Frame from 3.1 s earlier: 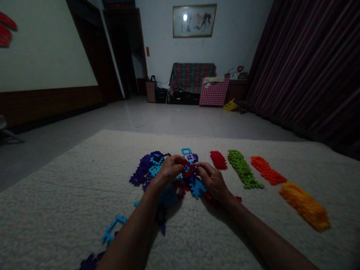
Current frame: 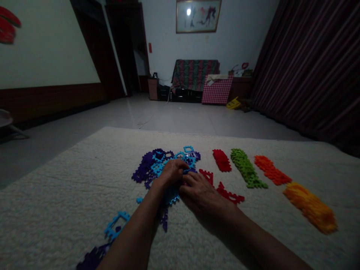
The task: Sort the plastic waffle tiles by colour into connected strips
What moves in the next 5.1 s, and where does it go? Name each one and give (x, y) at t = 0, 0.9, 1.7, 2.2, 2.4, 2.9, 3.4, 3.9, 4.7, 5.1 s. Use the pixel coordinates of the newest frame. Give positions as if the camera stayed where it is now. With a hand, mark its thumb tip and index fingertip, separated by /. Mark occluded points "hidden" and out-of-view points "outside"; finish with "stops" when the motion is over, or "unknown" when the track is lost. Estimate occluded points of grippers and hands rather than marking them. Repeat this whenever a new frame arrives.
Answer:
red square waffle tile: hidden (197, 172) (201, 167) (224, 165) (224, 165) (223, 165) (225, 166) (226, 167) (226, 167) hidden
red window waffle tile: (216, 197) (216, 197) (216, 197) (216, 197) (216, 197) (211, 187) (206, 179) (201, 171) (201, 170) (215, 166)
left hand: (180, 169)/(189, 169) (190, 159)/(190, 169) (201, 170)/(199, 171) (193, 164)/(195, 161) (194, 164)/(196, 161) (226, 205)/(232, 198) (211, 186)/(219, 187) (192, 166)/(196, 155) (196, 168)/(196, 149) (193, 161)/(194, 154)
right hand: (181, 194)/(181, 196) (203, 164)/(195, 168) (197, 173)/(199, 162) (222, 168)/(226, 161) (220, 166)/(226, 157) (227, 160)/(223, 156) (213, 169)/(207, 170) (209, 169)/(202, 168) (196, 176)/(197, 164) (211, 168)/(215, 159)

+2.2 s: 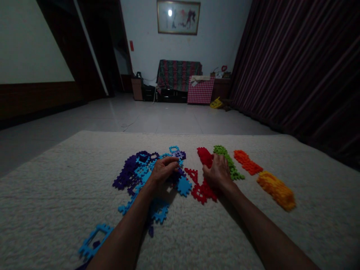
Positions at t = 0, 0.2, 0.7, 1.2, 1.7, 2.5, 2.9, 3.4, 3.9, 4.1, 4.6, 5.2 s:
red window waffle tile: (200, 194) (200, 194) (195, 185) (190, 177) (185, 170) (185, 169) (199, 163) (208, 164) (206, 163) (206, 164) (208, 167) (208, 167)
left hand: (178, 164)/(180, 160) (179, 164)/(181, 161) (210, 200)/(215, 192) (195, 183)/(203, 183) (177, 165)/(181, 154) (181, 167)/(181, 149) (177, 160)/(179, 153) (170, 158)/(173, 155) (183, 185)/(188, 171) (176, 190)/(187, 179) (162, 167)/(171, 163) (163, 171)/(171, 169)
right hand: (206, 164)/(210, 158) (205, 163)/(209, 154) (210, 157)/(206, 153) (197, 167)/(192, 168) (193, 167)/(187, 166) (181, 175)/(181, 163) (196, 166)/(199, 157) (204, 166)/(210, 158) (203, 168)/(204, 156) (200, 168)/(196, 160) (177, 191)/(170, 189) (173, 186)/(168, 185)

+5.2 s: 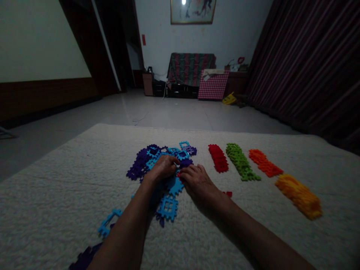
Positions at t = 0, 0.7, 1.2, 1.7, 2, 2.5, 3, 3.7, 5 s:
red square waffle tile: (179, 175) (193, 166) (201, 167) (223, 166) stops
solid light blue waffle tile: (176, 186) hidden hidden hidden hidden hidden hidden (179, 179) hidden
left hand: (173, 166)/(181, 165) (189, 169)/(189, 170) (199, 168)/(201, 166) (191, 160)/(192, 158) (189, 157)/(190, 156) (187, 156)/(189, 155) (174, 170)/(178, 165) (169, 163)/(173, 160) (197, 190)/(198, 184)
right hand: (183, 181)/(179, 180) (198, 161)/(196, 159) (202, 157)/(204, 155) (219, 167)/(224, 159) (218, 166)/(225, 159) (219, 166)/(223, 158) (196, 185)/(189, 179) (177, 184)/(178, 171) (224, 159)/(216, 160)

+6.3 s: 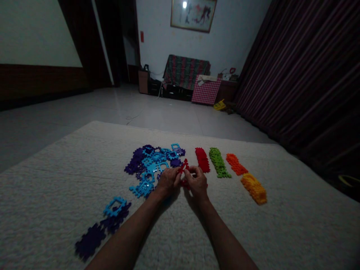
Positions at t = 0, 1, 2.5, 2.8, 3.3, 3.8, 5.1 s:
red triangular waffle tile: (184, 167) (189, 172) (206, 170) stops
left hand: (179, 173)/(181, 171) (181, 178)/(184, 178) (180, 178)/(183, 175) (179, 178)/(183, 175) (178, 179)/(184, 176) (183, 181)/(186, 183) (182, 185)/(194, 182)
right hand: (186, 169)/(188, 170) (184, 175)/(187, 164) (204, 168)/(209, 164) (210, 176)/(208, 173) (187, 190)/(187, 179) (192, 180)/(189, 176) (190, 183)/(188, 170)

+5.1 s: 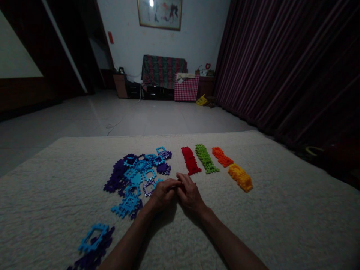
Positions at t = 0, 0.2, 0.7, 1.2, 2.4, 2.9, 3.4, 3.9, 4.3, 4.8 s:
red triangular waffle tile: hidden hidden (179, 187) (188, 184) (196, 174) (195, 172) stops
red triangular waffle tile: (188, 192) (188, 192) (188, 192) (188, 192) (188, 192) (188, 192) (188, 192) (186, 193) (182, 190) (179, 180)
left hand: (171, 191)/(183, 186) (172, 191)/(183, 185) (173, 190)/(176, 191) (183, 193)/(185, 193) (175, 184)/(179, 181) (174, 184)/(179, 182) (174, 184)/(179, 182) (175, 185)/(180, 183) (179, 190)/(184, 189) (175, 183)/(179, 182)
right hand: (179, 187)/(175, 174) (179, 191)/(174, 175) (183, 189)/(175, 182) (188, 179)/(187, 172) (193, 173)/(197, 167) (193, 171)/(196, 168) (194, 169)/(198, 167) (192, 194)/(192, 192) (187, 190)/(188, 190) (176, 180)/(179, 173)

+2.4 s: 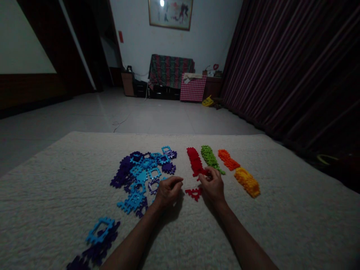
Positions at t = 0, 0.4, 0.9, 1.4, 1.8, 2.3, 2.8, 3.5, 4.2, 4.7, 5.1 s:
red triangular waffle tile: (194, 194) (194, 194) (194, 194) (192, 194) (188, 191) (185, 180) (184, 180) (185, 181) (199, 175) (199, 174) (202, 175)
left hand: (180, 184)/(184, 181) (179, 184)/(183, 182) (179, 184)/(183, 183) (179, 185)/(184, 183) (184, 191)/(188, 190) (179, 183)/(184, 183) stops
right hand: (199, 174)/(202, 169) (198, 172)/(201, 169) (199, 171)/(203, 168) (197, 196)/(197, 194) (192, 191)/(193, 191) (182, 180)/(184, 174) (181, 181)/(183, 171) (183, 181)/(185, 170) (197, 176)/(201, 167) (196, 174)/(200, 165) (190, 177)/(188, 168)

